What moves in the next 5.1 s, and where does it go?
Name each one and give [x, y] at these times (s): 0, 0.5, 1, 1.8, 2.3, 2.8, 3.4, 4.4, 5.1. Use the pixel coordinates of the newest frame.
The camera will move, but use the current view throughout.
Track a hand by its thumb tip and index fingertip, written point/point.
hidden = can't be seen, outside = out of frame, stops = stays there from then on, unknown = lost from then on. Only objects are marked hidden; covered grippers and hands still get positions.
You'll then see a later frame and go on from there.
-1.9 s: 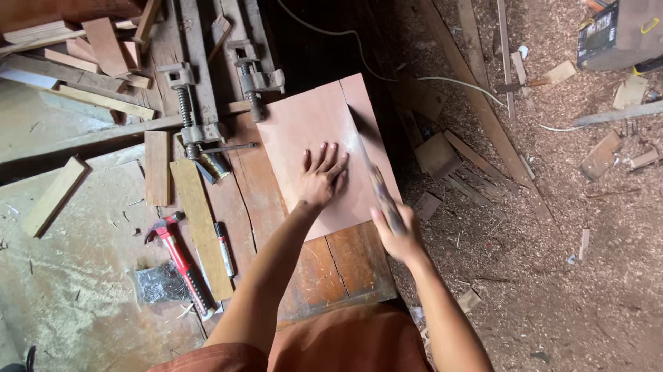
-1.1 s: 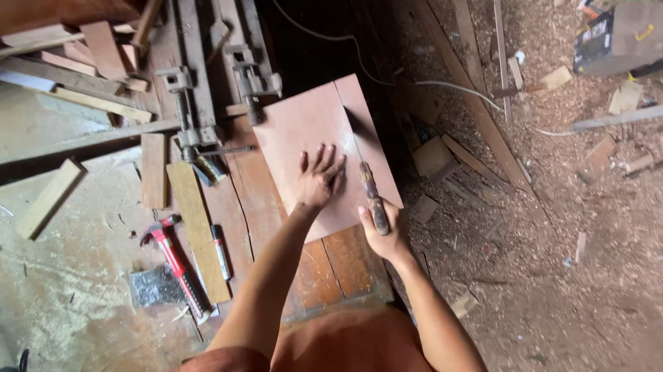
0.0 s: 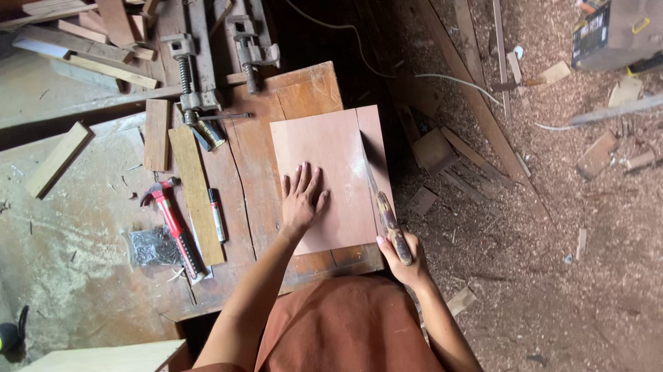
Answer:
pinkish plywood sheet: [334, 179] [343, 188] [348, 182] [338, 183] [337, 196] [337, 196] [334, 206] [336, 199] [338, 198]
hand saw with wooden handle: [385, 210] [391, 214] [402, 199] [384, 202] [384, 195] [371, 182] [376, 201] [366, 178] [365, 174]
left hand: [326, 192]/[317, 167] [333, 200]/[324, 174] [349, 205]/[329, 172] [329, 173]/[309, 145] [335, 180]/[319, 148] [337, 181]/[330, 151] [334, 185]/[325, 155] [343, 171]/[331, 140] [344, 168]/[328, 138]
right hand: [381, 240]/[392, 253] [385, 244]/[396, 256] [404, 229]/[416, 243] [382, 234]/[394, 244] [388, 227]/[393, 239] [368, 205]/[377, 218] [373, 230]/[379, 245] [363, 199]/[368, 212] [358, 194]/[363, 205]

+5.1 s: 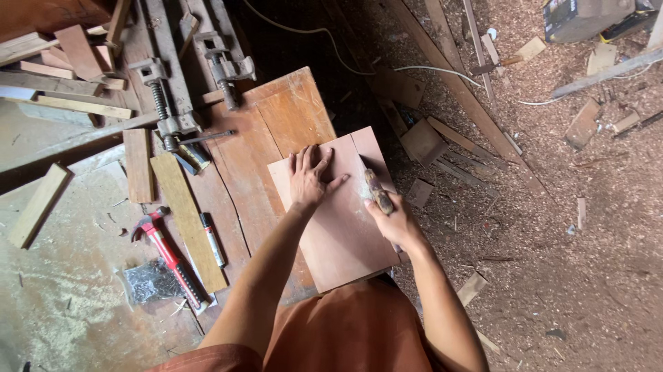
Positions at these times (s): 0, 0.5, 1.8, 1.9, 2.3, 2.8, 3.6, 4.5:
hand saw with wooden handle: [373, 183] [385, 214] [374, 187] [375, 185] [400, 225] [400, 218] [378, 198] [379, 193]
left hand: [349, 178]/[330, 149] [347, 179]/[327, 152] [346, 176]/[327, 149] [345, 173]/[326, 146] [346, 173]/[327, 147] [346, 173]/[328, 148] [350, 183]/[338, 158] [354, 194]/[339, 159]
right hand: [367, 204]/[373, 215] [385, 242]/[393, 257] [365, 208]/[370, 218] [372, 207]/[376, 215] [397, 253]/[406, 264] [399, 251]/[409, 263] [370, 219]/[373, 223] [377, 219]/[375, 219]

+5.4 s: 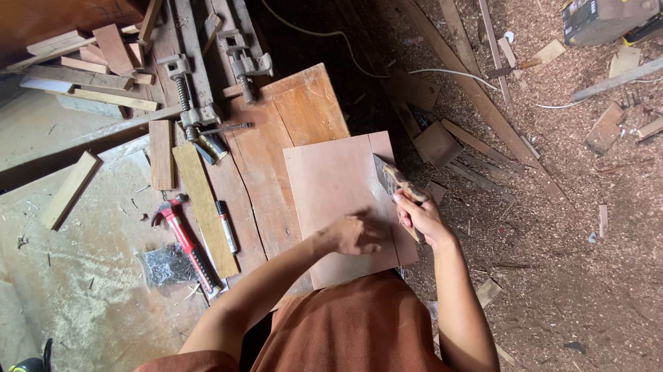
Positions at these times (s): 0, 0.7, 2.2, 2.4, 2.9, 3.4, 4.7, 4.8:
pinkish plywood sheet: [351, 210] [351, 210] [349, 206] [350, 203] [348, 202] [349, 203] [348, 199] [346, 193]
hand saw with wooden handle: [395, 180] [398, 180] [391, 180] [381, 180] [380, 186] [382, 194] [387, 195] [384, 183]
left hand: [374, 253]/[381, 243] [378, 224]/[381, 200] [360, 178]/[349, 148] [358, 183]/[350, 153] [358, 185]/[350, 154] [357, 184]/[351, 153] [357, 175]/[344, 143] [354, 168]/[340, 138]
right hand: [396, 197]/[395, 199] [399, 196]/[399, 200] [387, 199]/[388, 204] [374, 204]/[374, 206] [373, 212]/[376, 215] [377, 226]/[380, 226] [380, 224]/[382, 232] [381, 209]/[383, 219]

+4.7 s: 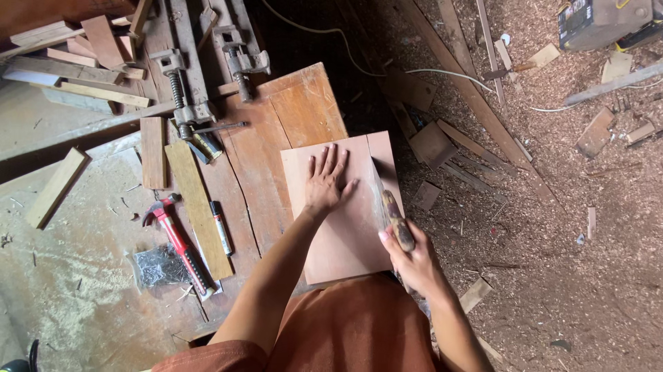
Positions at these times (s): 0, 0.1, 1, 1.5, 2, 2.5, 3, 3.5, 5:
pinkish plywood sheet: [348, 207] [346, 200] [340, 185] [340, 190] [339, 190] [338, 192] [340, 187] stops
hand saw with wooden handle: [390, 205] [387, 192] [383, 191] [372, 173] [387, 194] [394, 222] [383, 198] [373, 174] [396, 222]
right hand: [383, 235]/[385, 242] [384, 219]/[385, 228] [382, 220]/[393, 232] [367, 191]/[376, 202] [389, 220]/[392, 229] [394, 253]/[398, 260] [377, 223]/[384, 229] [367, 196]/[374, 207] [392, 251]/[396, 260]

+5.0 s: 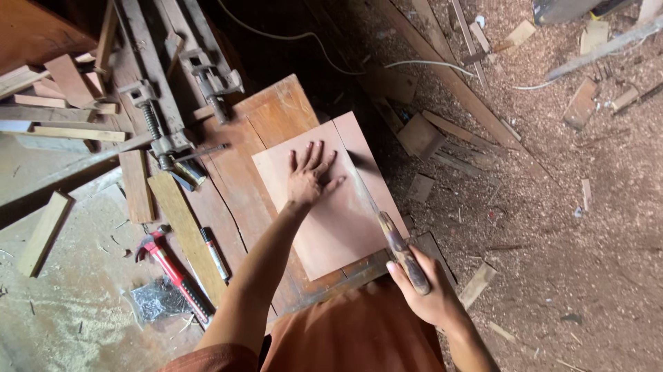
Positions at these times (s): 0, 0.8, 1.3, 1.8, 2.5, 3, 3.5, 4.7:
hand saw with wooden handle: [390, 228] [384, 208] [388, 220] [364, 189] [372, 193] [363, 177] [383, 218] [372, 196]
left hand: [342, 179]/[332, 149] [342, 177]/[330, 146] [344, 182]/[334, 150] [345, 187]/[335, 155] [345, 186]/[335, 157] [345, 186]/[338, 153] [345, 188]/[339, 156] [349, 194]/[345, 166]
right hand: [388, 258]/[394, 266] [382, 237]/[393, 249] [391, 254]/[401, 267] [363, 209]/[367, 214] [371, 221]/[378, 231] [364, 201]/[368, 207] [386, 246]/[387, 241] [367, 222]/[371, 226]

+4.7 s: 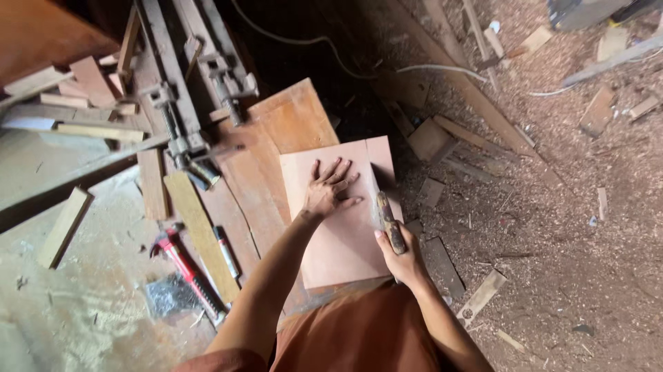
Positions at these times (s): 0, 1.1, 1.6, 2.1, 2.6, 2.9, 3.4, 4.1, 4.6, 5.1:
pinkish plywood sheet: [344, 212] [346, 205] [343, 229] [345, 225] [345, 224] [346, 222] [346, 220] [350, 220] [350, 211] [353, 214]
hand saw with wooden handle: [384, 208] [377, 193] [376, 218] [378, 215] [393, 240] [380, 213] [386, 219] [407, 241] [385, 204] [384, 202]
left hand: [361, 204]/[358, 176] [347, 175]/[334, 148] [346, 161]/[339, 143] [346, 180]/[341, 159] [347, 179]/[342, 162] [352, 180]/[343, 161] [356, 183]/[345, 157] [360, 177]/[346, 153] [365, 212]/[356, 158] [364, 206]/[354, 155]
right hand: [378, 234]/[382, 238] [372, 217]/[383, 224] [375, 244]/[385, 252] [374, 239]/[383, 248] [390, 269]/[400, 280] [379, 240]/[387, 251] [387, 248]/[396, 259] [407, 276]/[421, 288] [383, 232]/[394, 242] [383, 228]/[391, 236]

